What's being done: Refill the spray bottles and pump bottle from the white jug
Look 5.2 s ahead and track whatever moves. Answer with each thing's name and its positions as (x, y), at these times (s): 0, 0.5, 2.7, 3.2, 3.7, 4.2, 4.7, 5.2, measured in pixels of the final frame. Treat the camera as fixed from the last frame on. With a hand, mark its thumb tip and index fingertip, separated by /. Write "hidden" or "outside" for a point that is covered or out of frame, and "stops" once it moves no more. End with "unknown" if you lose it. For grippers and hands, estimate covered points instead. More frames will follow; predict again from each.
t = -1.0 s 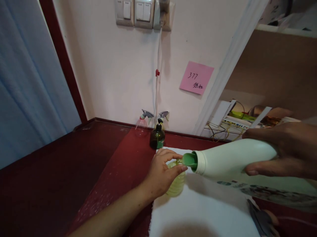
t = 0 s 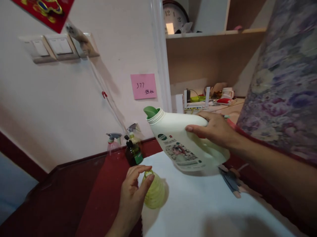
white detergent jug: (186, 142) (171, 146) (171, 141) stops
yellow ribbed spray bottle: (154, 192) (156, 189) (151, 199) (150, 202) (151, 199) stops
grey and pink spray trigger head: (231, 180) (231, 180) (175, 126) (155, 166) (154, 169) (154, 172) stops
left hand: (151, 174)/(151, 170) (151, 173)/(150, 169) (155, 179)/(154, 173) (155, 178)/(154, 176) (158, 181)/(154, 173) (158, 183)/(149, 170) (158, 182)/(150, 173) (155, 182)/(151, 171)
right hand: (185, 128)/(193, 126) (176, 135)/(181, 135) (153, 141)/(157, 133) (145, 178)/(144, 169) unknown

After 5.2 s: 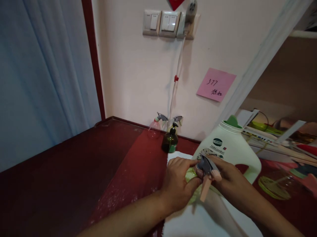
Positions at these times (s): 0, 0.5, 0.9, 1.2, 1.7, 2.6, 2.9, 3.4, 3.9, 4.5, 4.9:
yellow ribbed spray bottle: (192, 185) (192, 185) (191, 183) (192, 183) (193, 185) (200, 187) (198, 186) (199, 187) (199, 187) (200, 188) (196, 187)
grey and pink spray trigger head: (206, 168) (205, 171) (199, 161) (199, 157) (198, 155) (194, 152) stops
left hand: (202, 176)/(200, 165) (204, 175)/(200, 168) (204, 178)/(200, 165) (205, 180)/(201, 163) (203, 176)/(199, 164) (207, 168)/(195, 156) (201, 165)/(194, 158) (206, 167)/(193, 155) (205, 166)/(192, 151) (204, 165)/(197, 155) (198, 163)/(194, 158)
right hand: (198, 167)/(200, 174) (211, 174)/(201, 155) (204, 163)/(201, 167) (202, 158)/(202, 166) (202, 159)/(202, 167) (201, 158)/(199, 161) (200, 158)/(198, 159) stops

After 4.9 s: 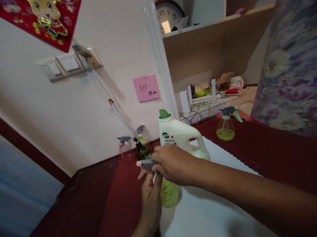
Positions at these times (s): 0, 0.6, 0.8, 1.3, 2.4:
grey and pink spray trigger head: (148, 165) (148, 165) (148, 165) (148, 164) (156, 166)
left hand: (159, 170)/(160, 164) (160, 172)/(161, 165) (161, 172)/(160, 166) (159, 172)/(160, 165) (149, 172)/(159, 168)
right hand: (155, 168)/(156, 167) (155, 168)/(155, 167) (154, 168)/(155, 167) (154, 167)/(155, 165) (172, 192)/(169, 154)

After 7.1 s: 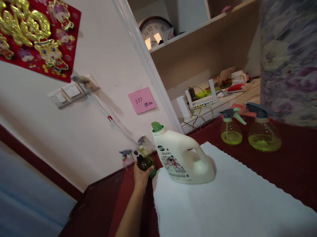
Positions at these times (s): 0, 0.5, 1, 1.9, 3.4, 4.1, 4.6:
dark green pump bottle: (146, 167) (139, 169) (164, 208) outside outside outside outside
black pump head with tube: (138, 156) (128, 159) (147, 190) outside (118, 236) (122, 203) (123, 214)
left hand: (152, 165)/(141, 159) (145, 168)/(134, 162) (173, 224)/(153, 185) outside/(184, 222) (106, 230)/(120, 210) (124, 207)/(128, 196) (119, 222)/(124, 211)

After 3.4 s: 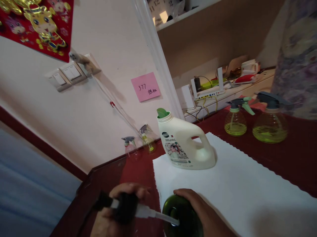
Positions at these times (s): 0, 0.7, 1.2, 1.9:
dark green pump bottle: (181, 216) (184, 222) (184, 216) (183, 207)
black pump head with tube: (126, 208) (126, 182) (126, 193) (100, 209)
left hand: (115, 201)/(127, 186) (128, 186)/(131, 177) (122, 199)/(127, 190) (146, 196)/(147, 176)

